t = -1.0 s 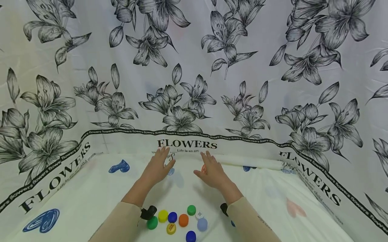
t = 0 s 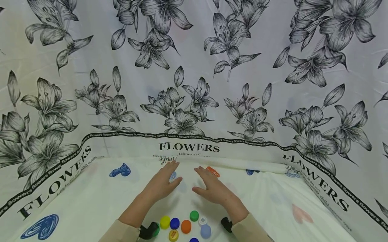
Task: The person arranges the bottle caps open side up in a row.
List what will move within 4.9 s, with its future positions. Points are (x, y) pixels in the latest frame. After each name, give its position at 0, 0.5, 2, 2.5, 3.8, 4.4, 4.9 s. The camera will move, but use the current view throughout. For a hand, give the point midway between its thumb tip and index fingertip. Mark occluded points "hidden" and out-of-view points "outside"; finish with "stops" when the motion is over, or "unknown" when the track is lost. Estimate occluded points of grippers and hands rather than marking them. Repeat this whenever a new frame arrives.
small green bottle cap: (194, 216) (194, 216) (192, 210) (191, 196) (193, 181) (193, 182) (194, 185)
left hand: (176, 173) (182, 184) (187, 215) (185, 200) (186, 182) (186, 186) (188, 188)
right hand: (190, 180) (186, 194) (189, 215) (189, 200) (192, 183) (192, 185) (191, 189)

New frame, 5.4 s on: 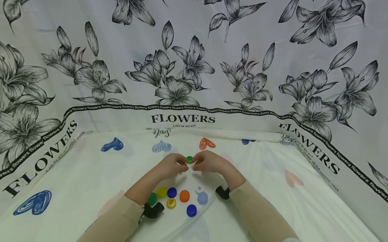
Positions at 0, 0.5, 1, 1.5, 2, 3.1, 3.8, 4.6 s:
white bottle cap: (199, 190) (198, 188) (198, 181) (197, 165) (198, 158) (200, 160) stops
light blue bottle cap: (202, 198) (202, 198) (202, 198) (202, 198) (202, 198) (202, 198) (203, 198) (206, 184)
left hand: (185, 167) (192, 190) (192, 183) (189, 165) (191, 163) (190, 165) (197, 202) (201, 188)
right hand: (188, 168) (201, 190) (197, 184) (195, 166) (198, 159) (199, 158) (202, 203) (202, 189)

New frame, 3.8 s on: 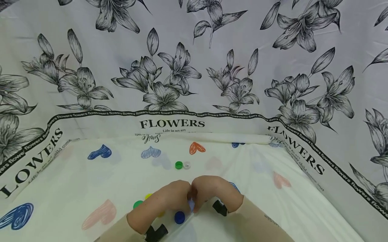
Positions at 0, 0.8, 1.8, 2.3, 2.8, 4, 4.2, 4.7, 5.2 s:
light blue bottle cap: (191, 204) (194, 189) (194, 164) stops
orange bottle cap: (173, 203) (173, 203) (173, 203) (173, 203) (173, 203) (173, 203) (173, 205) (172, 204) (169, 189)
left hand: (185, 208) (188, 193) (185, 169) (189, 170) (191, 174) (168, 206) (169, 208) (168, 210) (163, 191)
right hand: (190, 208) (189, 195) (192, 164) (194, 166) (196, 164) (172, 201) (173, 205) (171, 208) (165, 195)

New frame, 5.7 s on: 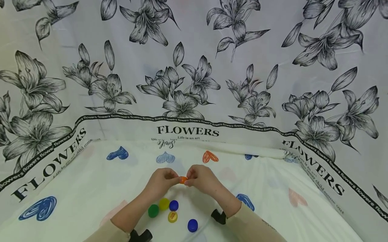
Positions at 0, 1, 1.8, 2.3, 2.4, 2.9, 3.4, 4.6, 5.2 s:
orange bottle cap: (183, 180) (183, 171) stops
dark blue bottle cap: (173, 206) (173, 206) (173, 206) (173, 206) (173, 206) (177, 204) (177, 183) (176, 166) (174, 168)
left hand: (176, 181) (177, 177) (178, 180) (172, 200) (172, 203) (172, 206) (171, 185) (167, 168) (166, 171)
right hand: (182, 183) (181, 177) (179, 177) (177, 200) (177, 202) (175, 209) (172, 185) (171, 171) (169, 177)

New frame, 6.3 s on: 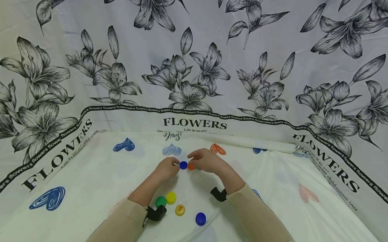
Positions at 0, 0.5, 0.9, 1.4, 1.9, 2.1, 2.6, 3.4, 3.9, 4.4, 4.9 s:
yellow bottle cap: (171, 198) (175, 197) (175, 196) (182, 181) (182, 171) (184, 170) (183, 174) stops
left hand: (174, 167) (169, 200) (170, 201) (177, 188) (175, 170) (175, 170) (175, 176) (174, 173) (173, 172) (180, 197) (192, 225)
right hand: (184, 163) (173, 200) (172, 203) (177, 188) (180, 173) (182, 169) (181, 176) (181, 172) (181, 173) (189, 199) (197, 225)

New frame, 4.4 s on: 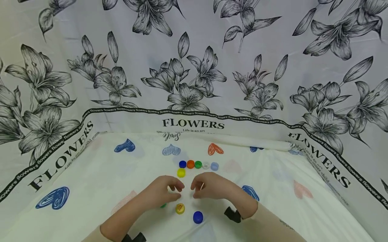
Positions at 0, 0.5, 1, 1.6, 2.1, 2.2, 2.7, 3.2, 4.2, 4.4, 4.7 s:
dark blue bottle cap: (198, 217) (196, 217) (195, 213) (195, 178) (193, 177) (193, 177) (192, 173) stops
left hand: (179, 194) (191, 221) (190, 217) (189, 182) (187, 182) (187, 181) (188, 182) (188, 188) (177, 207) stops
right hand: (188, 196) (195, 221) (192, 217) (193, 184) (193, 178) (192, 178) (191, 176) (190, 178) (182, 213) stops

